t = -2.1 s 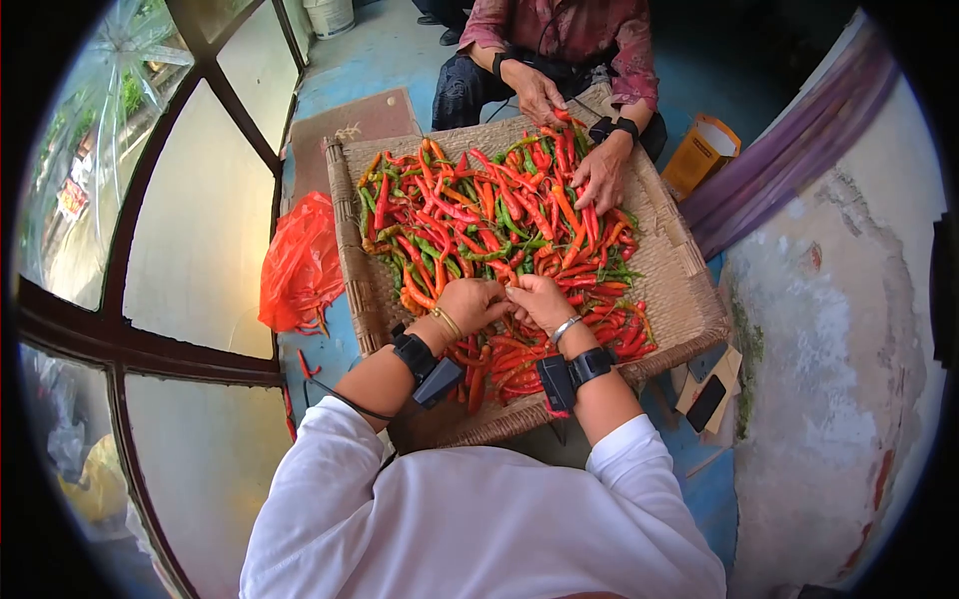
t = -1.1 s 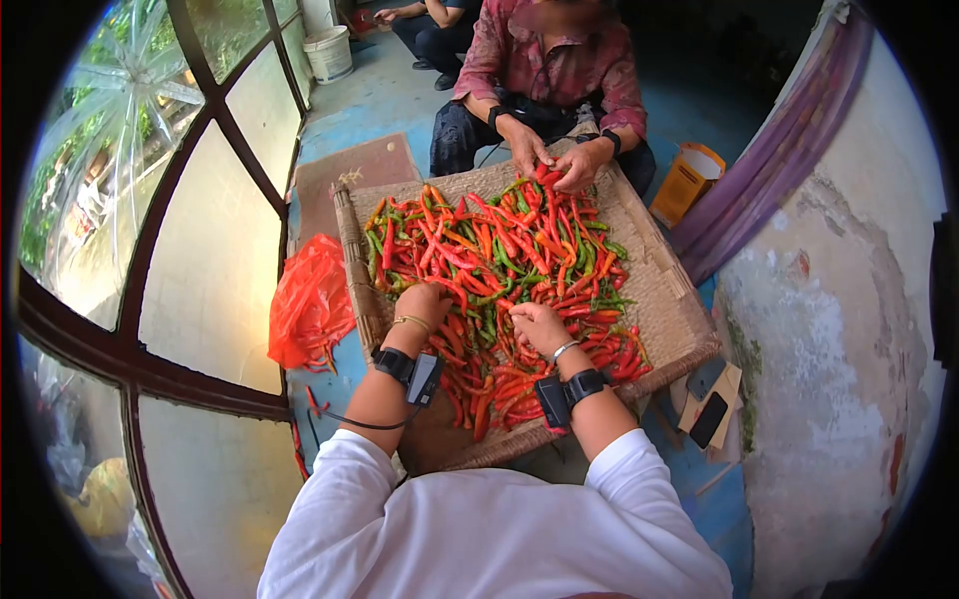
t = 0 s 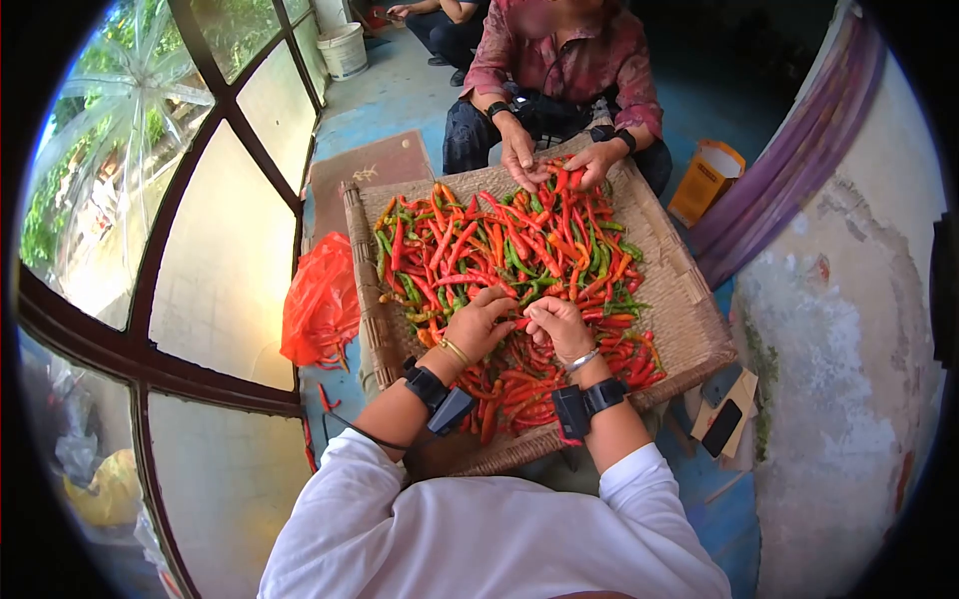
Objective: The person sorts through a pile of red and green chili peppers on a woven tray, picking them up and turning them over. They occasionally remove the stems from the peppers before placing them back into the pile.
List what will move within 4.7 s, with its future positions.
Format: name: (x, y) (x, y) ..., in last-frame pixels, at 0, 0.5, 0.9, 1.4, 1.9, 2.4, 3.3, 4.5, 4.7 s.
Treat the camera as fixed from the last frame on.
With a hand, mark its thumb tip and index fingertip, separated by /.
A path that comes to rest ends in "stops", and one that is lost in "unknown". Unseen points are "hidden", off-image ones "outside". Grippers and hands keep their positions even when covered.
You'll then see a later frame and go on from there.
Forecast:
orange chili pepper: hidden hidden (514, 321) (576, 270) hidden hidden hidden hidden hidden
long slender red chili pepper: hidden hidden hidden hidden (501, 309) (527, 301) hidden hidden hidden
left hand: (511, 323)/(513, 305) (511, 323)/(511, 303) (519, 332)/(518, 303) (482, 299)/(479, 285) (481, 312)/(480, 296) (479, 307)/(477, 300) (492, 314)/(492, 300) (502, 320)/(503, 308) (505, 318)/(508, 306)
right hand: (533, 308)/(526, 312) (515, 318)/(512, 303) (524, 313)/(518, 315) (610, 272)/(594, 271) (520, 314)/(515, 306) (579, 284)/(564, 290) (524, 309)/(518, 305) (509, 331)/(507, 307) (511, 326)/(513, 306)

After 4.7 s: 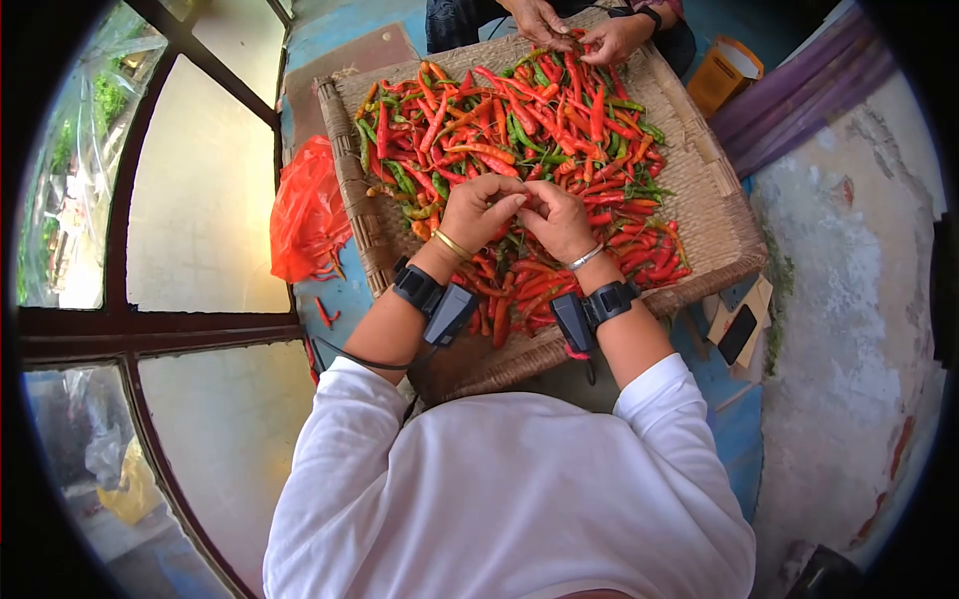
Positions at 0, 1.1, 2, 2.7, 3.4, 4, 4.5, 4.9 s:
curved green chili pepper: hidden hidden (521, 193) (484, 168) hidden hidden hidden hidden
left hand: (517, 200)/(519, 185) (510, 197)/(511, 183) (507, 201)/(505, 184) (502, 173)/(503, 184) (550, 238)/(551, 222) (490, 188)/(485, 173) (507, 206)/(503, 196) (515, 198)/(514, 191)
right hand: (523, 208)/(524, 186) (561, 179)/(552, 166) (546, 184)/(539, 187) (530, 202)/(532, 209) (562, 169)/(535, 180) (627, 150)/(606, 136) (518, 217)/(512, 203) (507, 224)/(506, 215)

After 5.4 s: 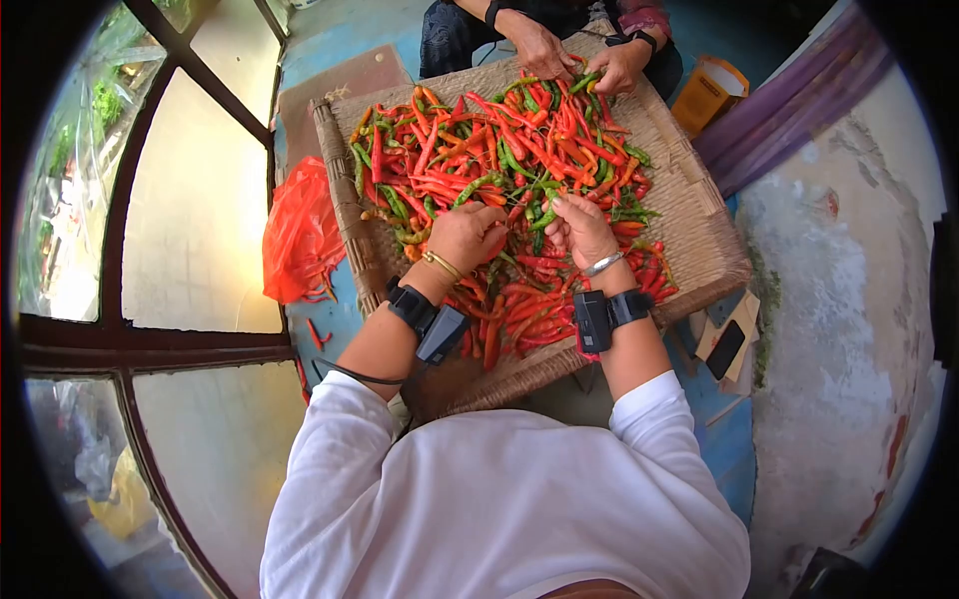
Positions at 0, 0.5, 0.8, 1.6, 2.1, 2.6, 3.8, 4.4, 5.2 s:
olive green chili pepper: hidden (494, 206) (521, 217) hidden hidden hidden hidden hidden hidden
large red chili pepper: hidden hidden hidden hidden (508, 213) (567, 225) (544, 136) stops
left hand: (500, 232)/(501, 215) (480, 211)/(479, 194) (508, 224)/(505, 209) (490, 223)/(484, 207) (518, 238)/(503, 226) (485, 257)/(482, 248) (509, 232)/(523, 221) (515, 178)/(517, 188) (515, 230)/(506, 235)
right hand: (562, 196)/(550, 206) (535, 210)/(527, 205) (522, 223)/(517, 209) (536, 206)/(532, 193) (528, 219)/(519, 213) (639, 231)/(625, 243) (564, 228)/(556, 229) (570, 206)/(555, 203) (550, 203)/(540, 199)

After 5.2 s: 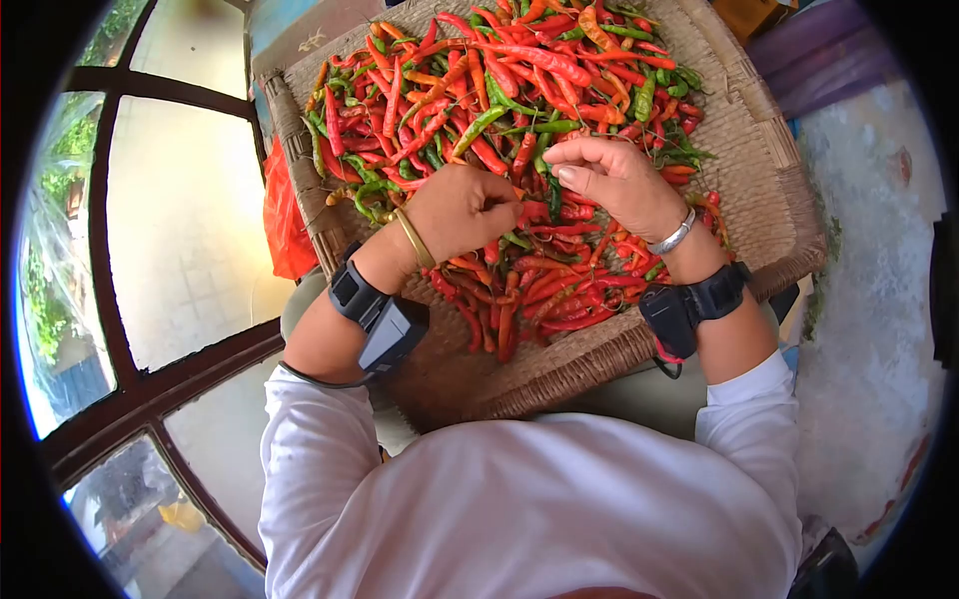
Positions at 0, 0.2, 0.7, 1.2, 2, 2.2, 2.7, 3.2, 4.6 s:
small red chili pepper: (520, 195) (538, 187) hidden hidden hidden hidden hidden hidden hidden
left hand: (512, 212)/(502, 218) (514, 190)/(510, 206) (516, 172)/(507, 182) (463, 73)/(483, 80) (502, 150)/(500, 136) (521, 138)/(531, 101) (524, 176)/(524, 152) (506, 147)/(519, 129) (528, 199)/(535, 182)
right hand: (561, 170)/(546, 161) (549, 194)/(534, 190) (541, 213)/(549, 229) (601, 123)/(576, 138) (592, 135)/(595, 112) (582, 145)/(572, 136) (654, 109)/(637, 96) (622, 101)/(651, 68) (555, 212)/(554, 191)

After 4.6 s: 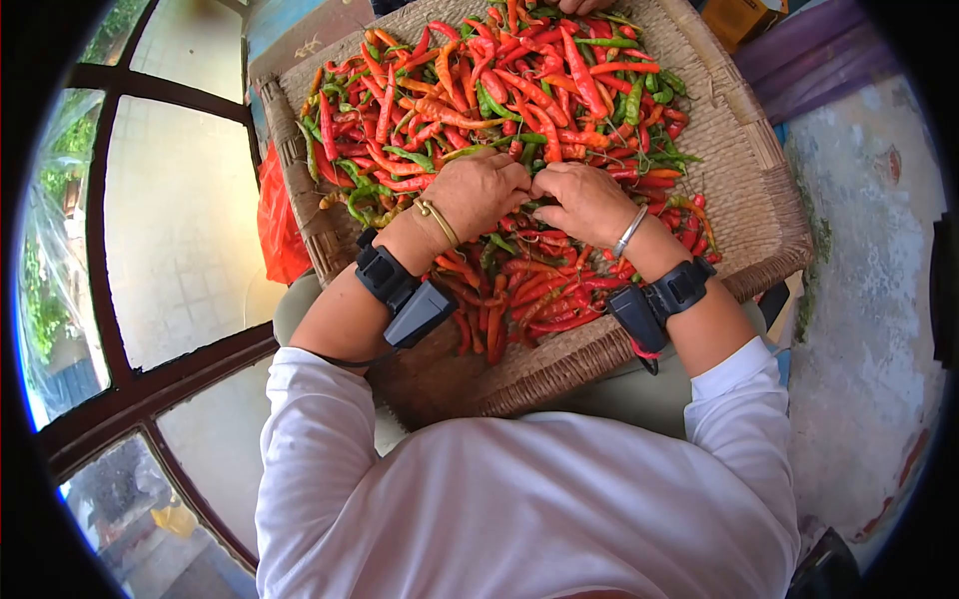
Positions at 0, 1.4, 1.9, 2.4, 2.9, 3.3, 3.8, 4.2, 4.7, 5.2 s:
pointed orange-red chili pepper: hidden hidden hidden hidden hidden (502, 175) (510, 180) (509, 185) (461, 175) (494, 165)
left hand: (515, 202)/(521, 186) (493, 122)/(504, 121) (525, 155)/(534, 163) (508, 205)/(510, 192) (511, 197)/(511, 183) (505, 147)/(496, 145) (512, 156)/(507, 156) (510, 150)/(507, 161) (435, 127)/(470, 114) (498, 146)/(513, 157)
right hand: (540, 215)/(540, 195) (524, 204)/(523, 187) (535, 185)/(545, 196) (606, 98)/(612, 73) (924, 340)/(908, 182) unknown

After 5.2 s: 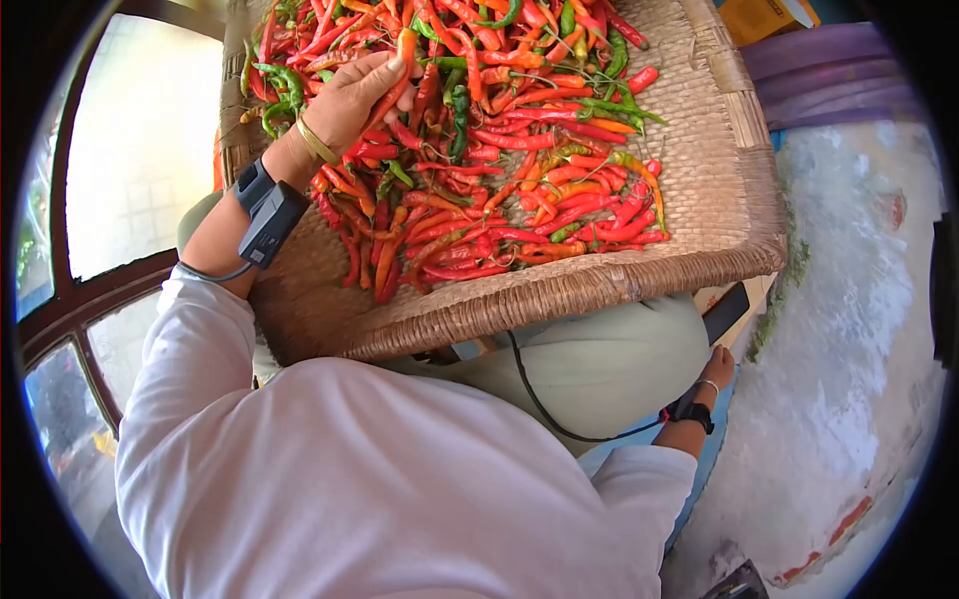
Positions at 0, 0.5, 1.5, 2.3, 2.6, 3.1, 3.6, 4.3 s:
dark green chili pepper: (458, 121) (458, 121) (458, 121) (458, 121) (458, 121) (480, 44) hidden hidden
left hand: (400, 59)/(421, 75) (391, 55)/(408, 64) outside (480, 117)/(491, 94) (476, 104)/(498, 78) outside (440, 39)/(450, 43) (384, 128)/(394, 106)
right hand: (720, 344)/(724, 347) (710, 305)/(731, 321) (715, 301)/(740, 308) (718, 303)/(738, 306) (721, 299)/(743, 304) (720, 302)/(742, 308) (721, 300)/(744, 307) (808, 312)/(813, 302)

